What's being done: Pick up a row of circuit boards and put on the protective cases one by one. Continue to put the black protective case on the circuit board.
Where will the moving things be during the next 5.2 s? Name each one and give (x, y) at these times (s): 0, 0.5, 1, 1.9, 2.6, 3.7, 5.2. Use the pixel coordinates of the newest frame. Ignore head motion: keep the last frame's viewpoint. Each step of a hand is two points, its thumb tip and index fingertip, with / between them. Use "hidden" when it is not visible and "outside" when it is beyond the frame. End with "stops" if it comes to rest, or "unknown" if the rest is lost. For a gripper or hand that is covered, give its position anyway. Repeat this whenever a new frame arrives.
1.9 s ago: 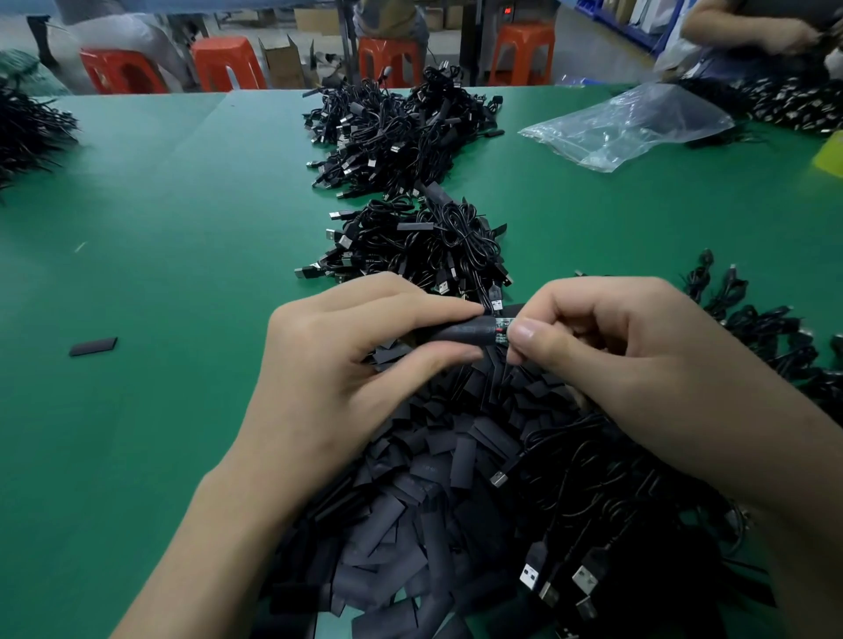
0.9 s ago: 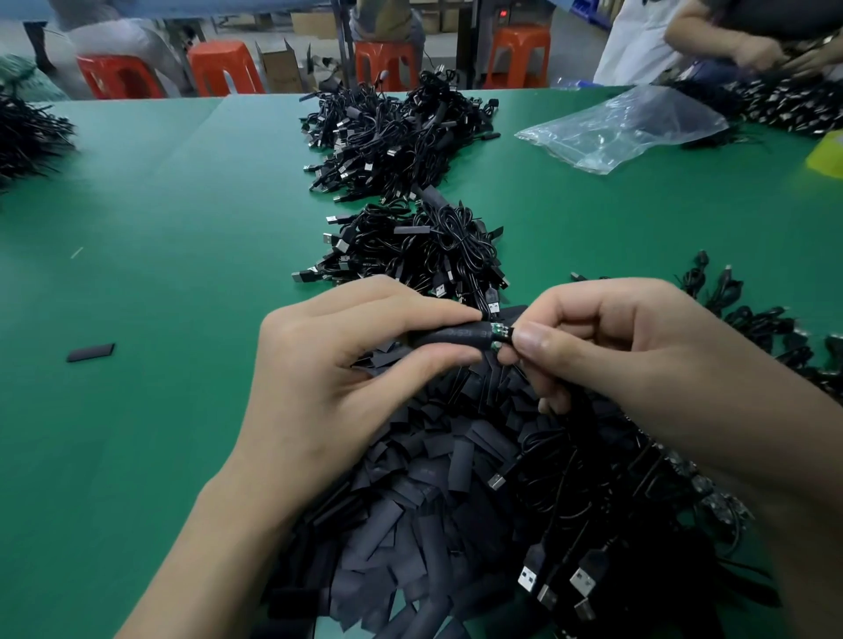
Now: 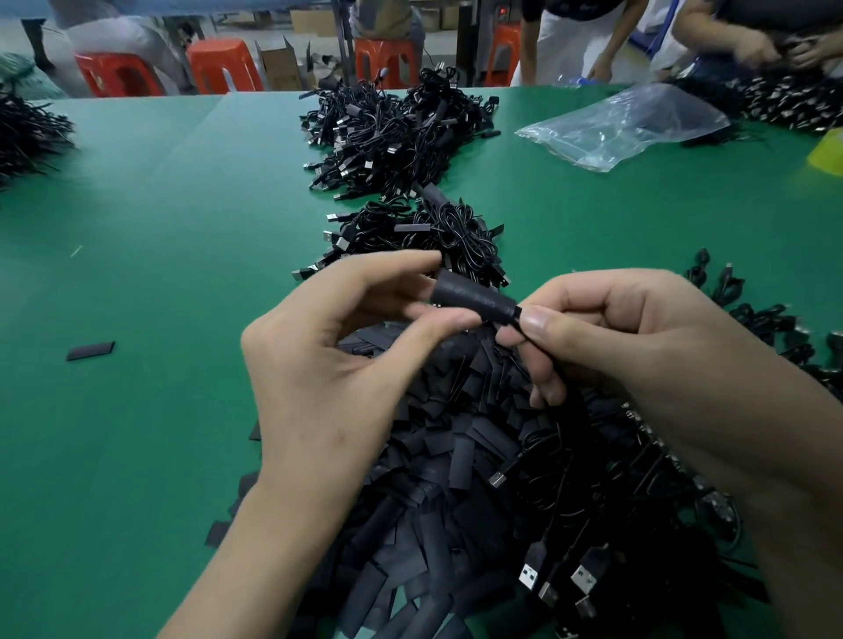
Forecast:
black protective sleeve: (474, 298) (487, 257) (448, 215) (385, 182) stops
circuit board with black cable: (519, 320) (529, 312) (437, 282) (402, 238) hidden hidden hidden
row of circuit boards with cables: (669, 458) (669, 458) (669, 458) (701, 457) (613, 415) (645, 403) hidden
circuit board with black cable: hidden hidden hidden hidden hidden (452, 300) (513, 315)
left hand: (470, 309)/(435, 256) (495, 319)/(467, 256) (445, 306)/(452, 325) (602, 409)/(589, 401) (567, 370)/(557, 373) (468, 313)/(465, 306) (475, 378)/(479, 389)
right hand: (526, 322)/(504, 350) (523, 290)/(505, 315) (593, 260)/(575, 251) (645, 416)/(685, 413) (566, 378)/(562, 389) (612, 395)/(595, 366) (491, 354)/(508, 378)

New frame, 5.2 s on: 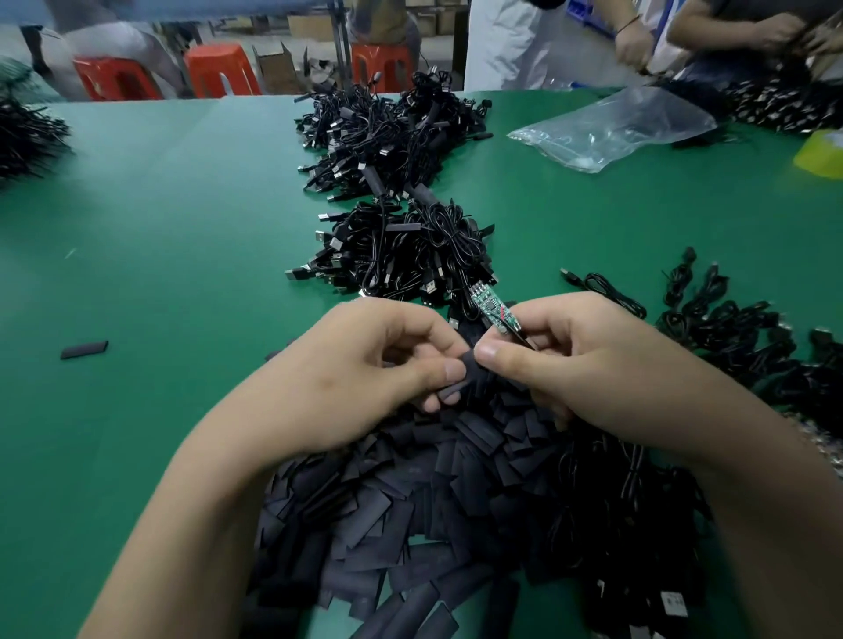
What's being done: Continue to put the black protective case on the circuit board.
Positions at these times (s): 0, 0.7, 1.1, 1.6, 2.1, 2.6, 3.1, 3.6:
circuit board with black cable: (495, 308) (501, 298) (492, 318) (494, 328) (507, 334) (506, 365) (511, 348) (516, 331)
black protective sleeve: (458, 377) (439, 306) (446, 309) (451, 323) (459, 328) (468, 357) (483, 361) (478, 329)
left hand: (459, 370)/(463, 381) (448, 323)/(448, 291) (454, 325)/(454, 294) (458, 346)/(458, 317) (463, 350)/(463, 322) (470, 369)/(479, 341) (494, 373)/(502, 345) (486, 340)/(486, 309)
right hand: (474, 347)/(492, 371) (509, 299)/(521, 378) (500, 324)/(541, 397) (504, 338)/(550, 411) (515, 338)/(569, 412) (514, 365)/(576, 431) (507, 351)/(534, 423) (525, 329)/(531, 375)

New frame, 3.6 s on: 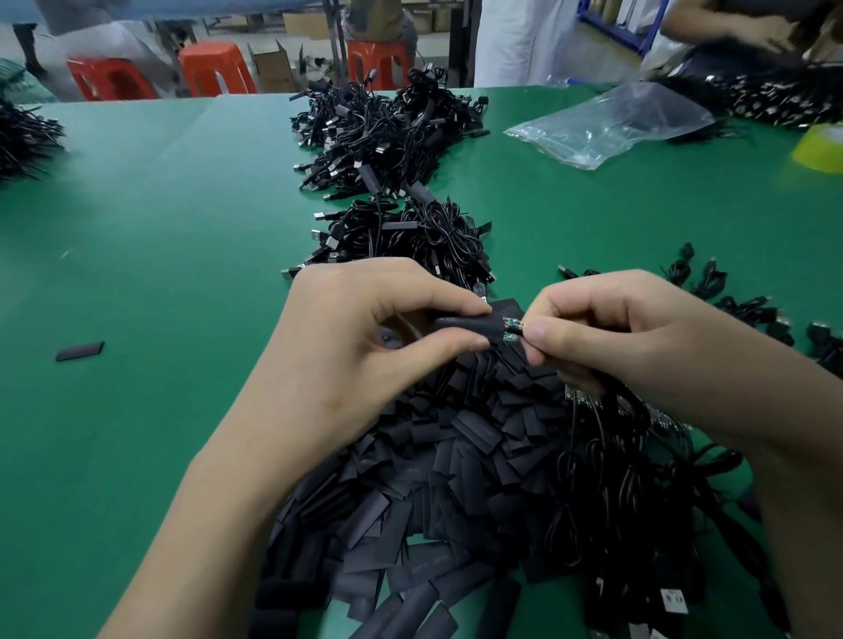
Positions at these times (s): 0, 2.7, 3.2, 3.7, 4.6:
circuit board with black cable: (512, 329) hidden (536, 286) (517, 293) (395, 221)
black protective sleeve: (474, 328) hidden (490, 259) (480, 251) (398, 195)
right hand: (522, 327)/(528, 374) (520, 326)/(519, 385) (535, 302)/(512, 344) (510, 293)/(503, 333) (589, 298)/(571, 298)

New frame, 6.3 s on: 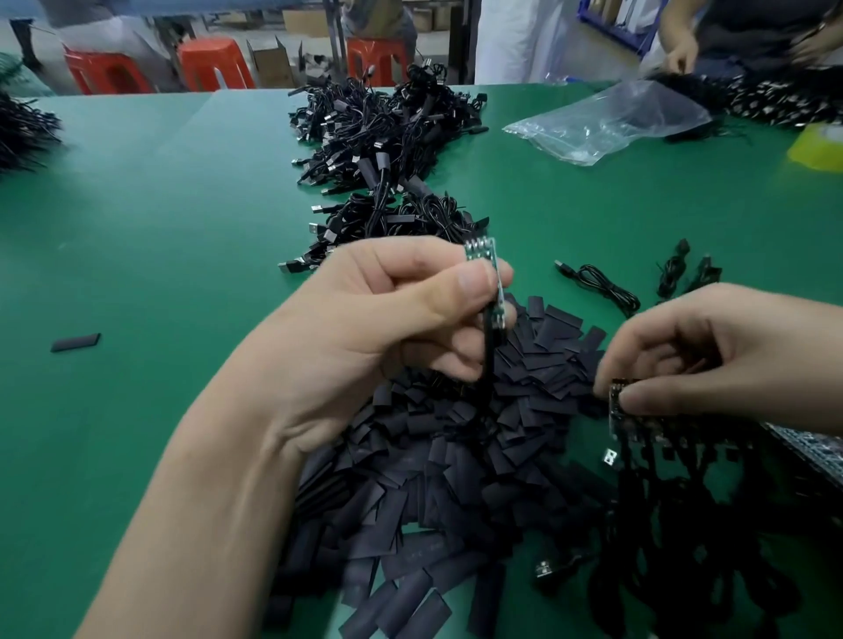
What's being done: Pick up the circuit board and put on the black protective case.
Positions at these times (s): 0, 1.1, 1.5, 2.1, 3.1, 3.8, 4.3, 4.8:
row of circuit boards with cables: (674, 426) (613, 398) stops
circuit board with black cable: (486, 283) (507, 257) (494, 272) (472, 296) (518, 275) (502, 296) (496, 316) (505, 322)
black protective sleeve: hidden hidden hidden hidden (447, 298) (453, 293) (445, 311) (463, 316)
left hand: (490, 290)/(508, 296) (447, 378)/(425, 376) (443, 384)/(416, 382) (426, 359)/(391, 361) (459, 316)/(450, 290) (461, 300)/(442, 285) (460, 324)/(453, 303) (470, 324)/(464, 301)
right hand: (632, 405)/(586, 386) (530, 258)/(536, 324) (515, 273)/(518, 327) (471, 307)/(504, 346) (556, 255)/(563, 327) (524, 283)/(554, 343) (510, 304)/(553, 358) (515, 310)/(557, 366)

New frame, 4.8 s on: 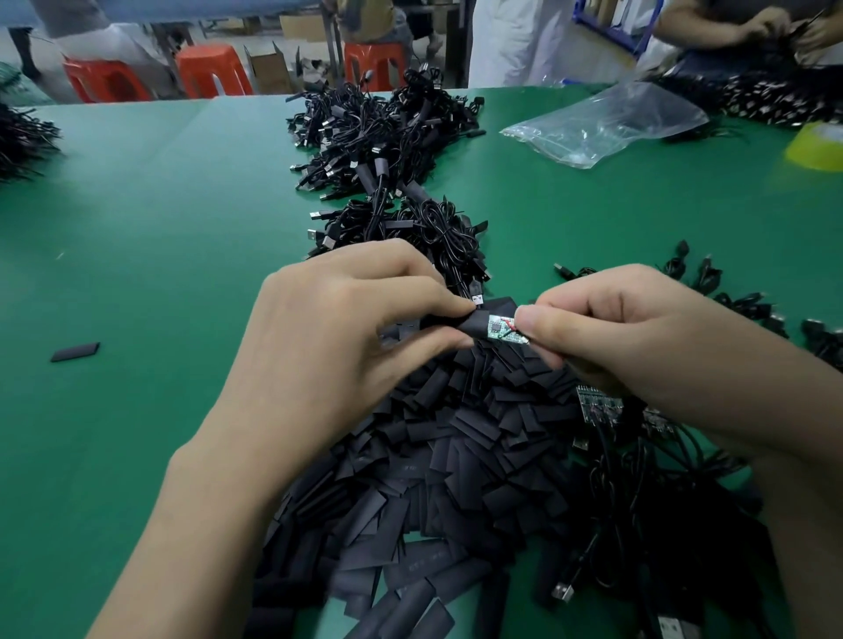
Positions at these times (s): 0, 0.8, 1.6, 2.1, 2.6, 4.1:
circuit board with black cable: (506, 329) (497, 323) (506, 301) (514, 313) (510, 315) (509, 304)
black protective sleeve: (464, 324) (463, 324) (464, 306) (468, 312) (471, 319) (481, 213)
left hand: (471, 332)/(464, 309) (468, 330)/(462, 305) (467, 305)/(462, 284) unknown
right hand: (516, 318)/(558, 373) (502, 310)/(508, 346) (520, 297)/(515, 325) (514, 314)/(523, 348) (511, 314)/(517, 345) (510, 273)/(505, 268)

